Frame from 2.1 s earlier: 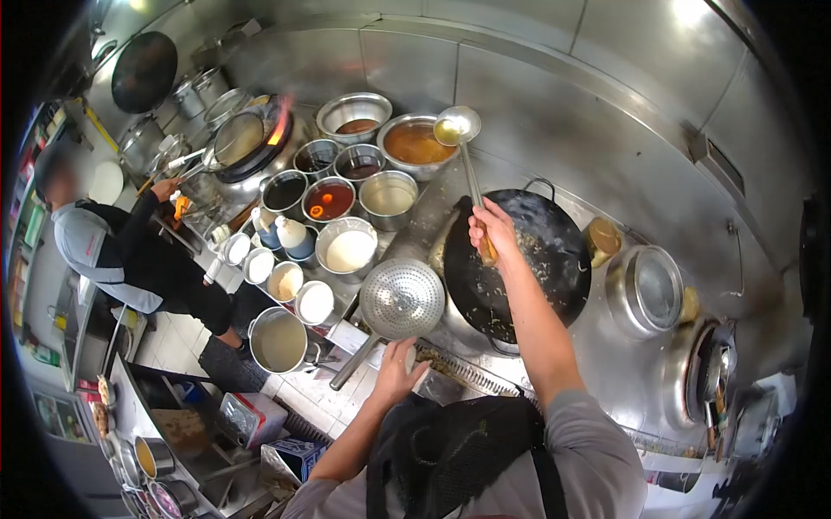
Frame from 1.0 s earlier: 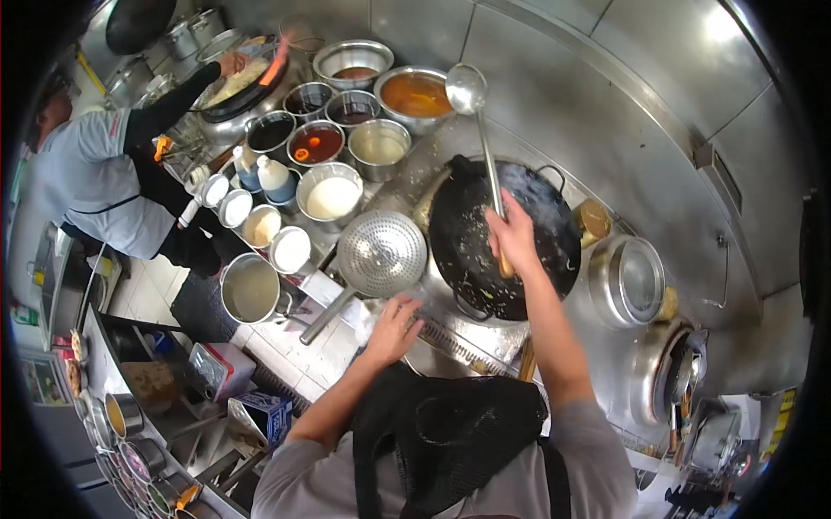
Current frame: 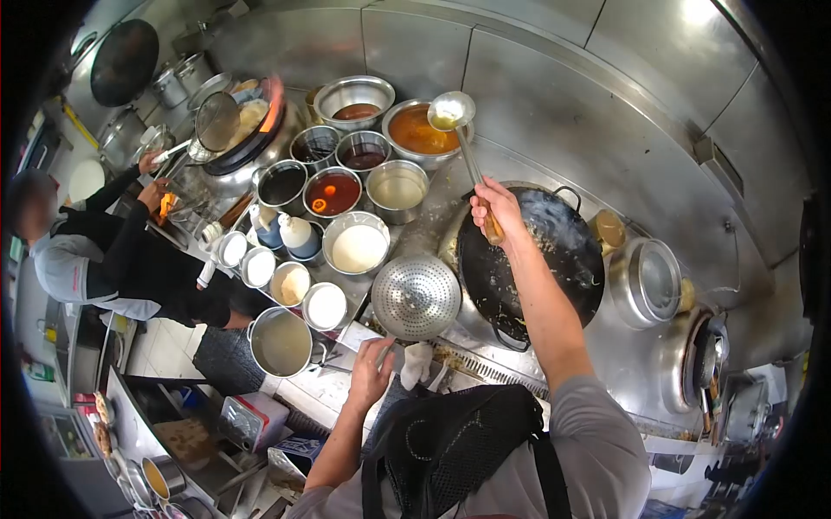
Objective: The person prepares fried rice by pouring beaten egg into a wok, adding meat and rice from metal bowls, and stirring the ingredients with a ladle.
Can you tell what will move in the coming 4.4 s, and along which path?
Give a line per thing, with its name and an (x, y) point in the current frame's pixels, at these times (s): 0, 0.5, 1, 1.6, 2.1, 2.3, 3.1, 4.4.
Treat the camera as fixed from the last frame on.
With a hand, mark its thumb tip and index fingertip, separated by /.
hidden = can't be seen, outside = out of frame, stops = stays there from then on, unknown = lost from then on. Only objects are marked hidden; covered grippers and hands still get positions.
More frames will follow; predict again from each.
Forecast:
long steel ladle with wooden grip: (469, 158) (542, 211) (597, 307) (567, 302) (563, 310) stops
left hand: (392, 353)/(390, 338) (470, 366)/(473, 353) (524, 371)/(534, 346) (522, 392)/(523, 370) outside outside outside outside
right hand: (480, 182)/(477, 175) (574, 257)/(565, 240) (607, 381)/(615, 358) (586, 366)/(584, 340) (444, 457)/(424, 452) (392, 474)/(378, 467) (304, 501)/(294, 497) outside

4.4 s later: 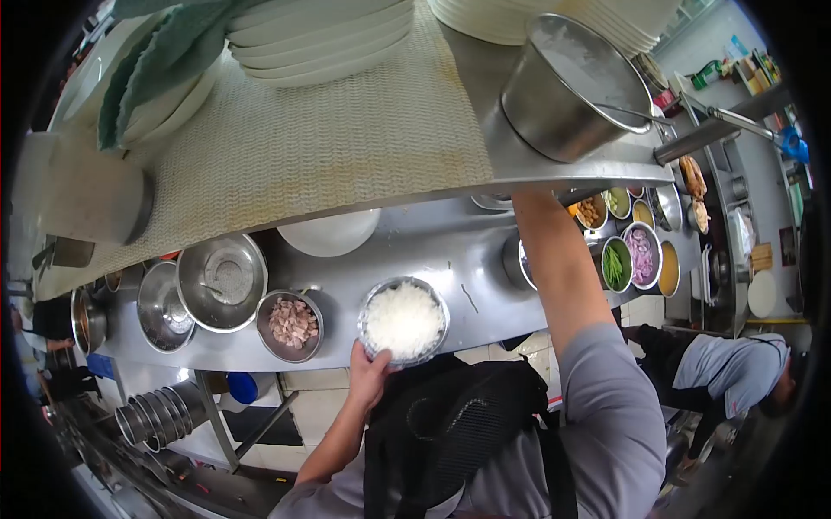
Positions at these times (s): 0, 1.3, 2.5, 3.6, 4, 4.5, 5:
metal bowl of cooked rice: (403, 320) (634, 452) (668, 472) (664, 478) (659, 467) stops
small metal seasoning spoon: hidden hidden (646, 488) (625, 495) (619, 503) (636, 490) (628, 499)
left hand: (390, 348)/(379, 330) (547, 389)/(554, 364) (641, 445)/(645, 437) (641, 451)/(646, 445) (643, 447)/(647, 441) (641, 454)/(645, 449) (637, 444)/(641, 438)
right hand: (507, 130)/(505, 129) (574, 429)/(572, 426) (643, 494)/(643, 492) (626, 501)/(625, 497) (624, 503)/(624, 499) (637, 498)/(635, 493) (632, 500)/(631, 495)

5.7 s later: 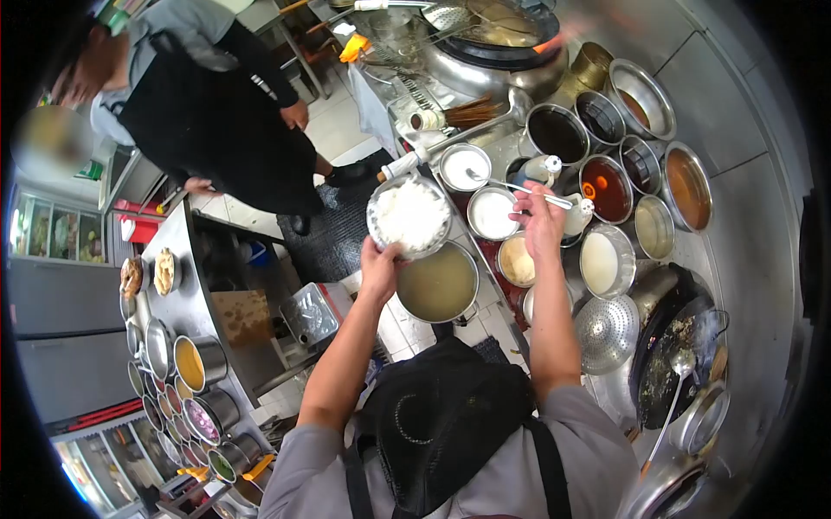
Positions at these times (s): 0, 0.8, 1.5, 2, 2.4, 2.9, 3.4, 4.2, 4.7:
metal bowl of cooked rice: (409, 217) (436, 225) (450, 232) (432, 243) (433, 247) (468, 263) (429, 267) (472, 266) (430, 269)
small metal seasoning spoon: (515, 188) (541, 229) (560, 243) (540, 267) (577, 278) (570, 267) (549, 270) (570, 267) (537, 263)
left hand: (399, 239)/(391, 227) (423, 250)/(415, 235) (433, 256)/(429, 238) (419, 268)/(412, 252) (420, 272)/(414, 256) (449, 286)/(444, 266) (415, 292)/(409, 275) (454, 287)/(451, 266) (415, 295)/(411, 279)
right hand: (537, 183)/(526, 180) (565, 229)/(552, 223) (581, 242)/(570, 236) (547, 266)/(541, 262) (592, 278)/(581, 272) (592, 267)/(580, 263) (564, 270)/(555, 267) (591, 269)/(581, 263) (571, 276)/(592, 257)

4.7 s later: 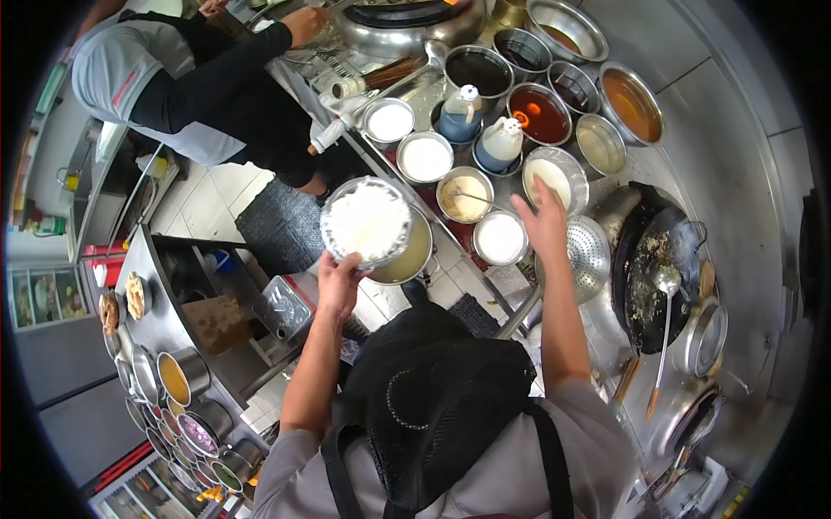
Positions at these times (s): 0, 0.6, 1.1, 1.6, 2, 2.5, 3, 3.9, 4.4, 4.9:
metal bowl of cooked rice: (366, 222) (329, 227) (316, 234) (291, 302) (297, 369) (300, 363) (324, 328) outside outside outside
plastic bottle of dark sauce: (500, 144) (500, 138) (542, 169) (373, 318) (358, 375) (364, 390) (460, 246) (489, 167) (497, 142) (497, 142)
left hand: (356, 251)/(350, 236) (324, 260)/(313, 245) (315, 268)/(302, 254) (299, 326)/(293, 327) (308, 384)/(301, 388) (309, 380)/(302, 378) (328, 361)/(317, 351) outside outside (404, 473)/(396, 472)
right hand: (513, 199)/(533, 177) (482, 144)/(518, 115) (530, 188)/(568, 100) (350, 331)/(337, 292) (334, 393)/(329, 357) (342, 406)/(325, 370) (451, 261)/(467, 192) (500, 131)/(525, 117) (426, 399)/(417, 377) (484, 443)/(483, 424)

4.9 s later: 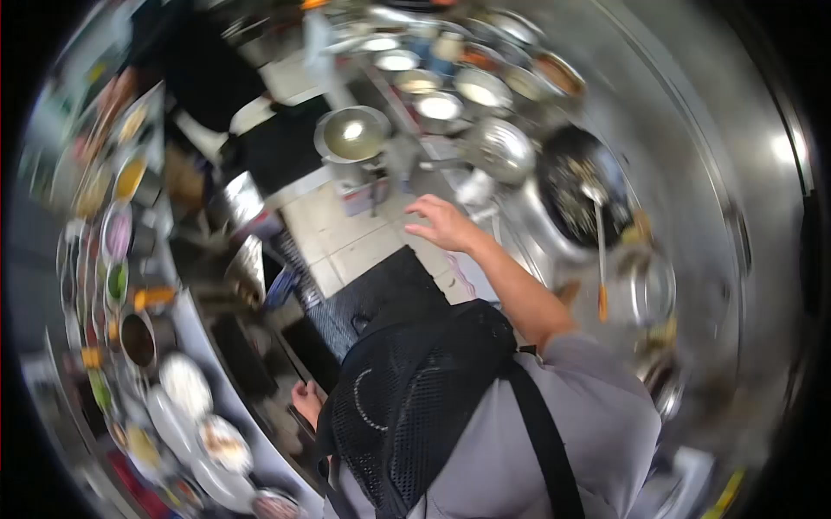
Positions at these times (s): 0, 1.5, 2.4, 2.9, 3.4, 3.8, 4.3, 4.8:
long steel ladle with wooden grip: (601, 243) (591, 197) (270, 202) (264, 168) (242, 173) (230, 189) (231, 197) (239, 193)
steel pot of beaten egg: (134, 180) (134, 180) (134, 180) (134, 180) (149, 177) (157, 172) (160, 169) (162, 160)
left hand: (309, 379)/(300, 378) (295, 396)/(289, 391) (223, 462)/(220, 465) (128, 189)/(152, 183) (156, 190)/(153, 192) (162, 190)/(150, 202) (166, 192)/(150, 198) (166, 182)/(149, 189)
right hand: (410, 227)/(410, 209) (576, 257)/(561, 254) (297, 244)/(281, 264) (280, 198)/(278, 196) (243, 182)/(240, 182) (221, 196)/(217, 197) (220, 209)/(216, 209) (229, 201)/(226, 203)

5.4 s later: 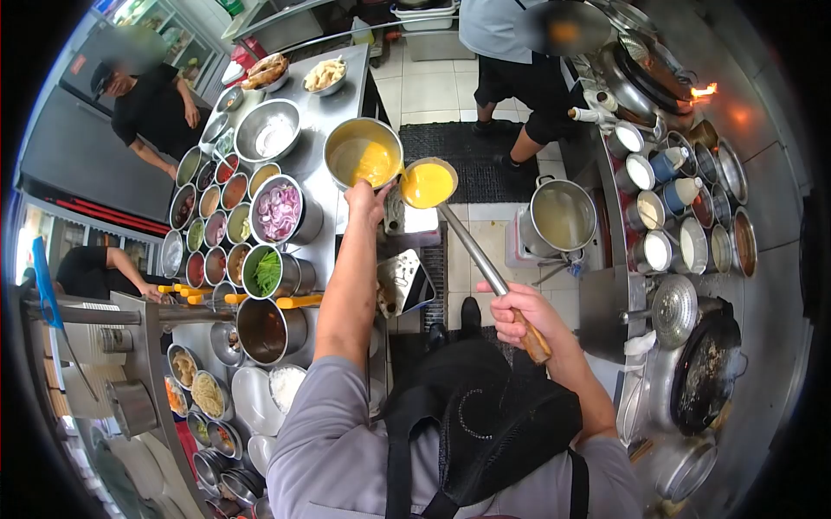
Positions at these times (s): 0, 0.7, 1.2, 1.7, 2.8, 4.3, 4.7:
long steel ladle with wooden grip: (473, 249) (525, 219) (583, 262) (655, 376) (694, 429) hidden hidden
steel pot of beaten egg: (364, 156) (311, 155) stops
left hand: (368, 176)/(369, 169) (321, 154)/(324, 147) (418, 142)/(400, 138) (488, 111)/(471, 76) (513, 392)/(508, 388) (302, 164)/(327, 163) (405, 280)/(403, 274)
right hand: (499, 299)/(482, 285) (578, 287)/(553, 272) (614, 330)/(592, 311) (646, 420)/(639, 402) (666, 456)/(672, 447) (547, 253)/(545, 240) (524, 221)/(519, 210)

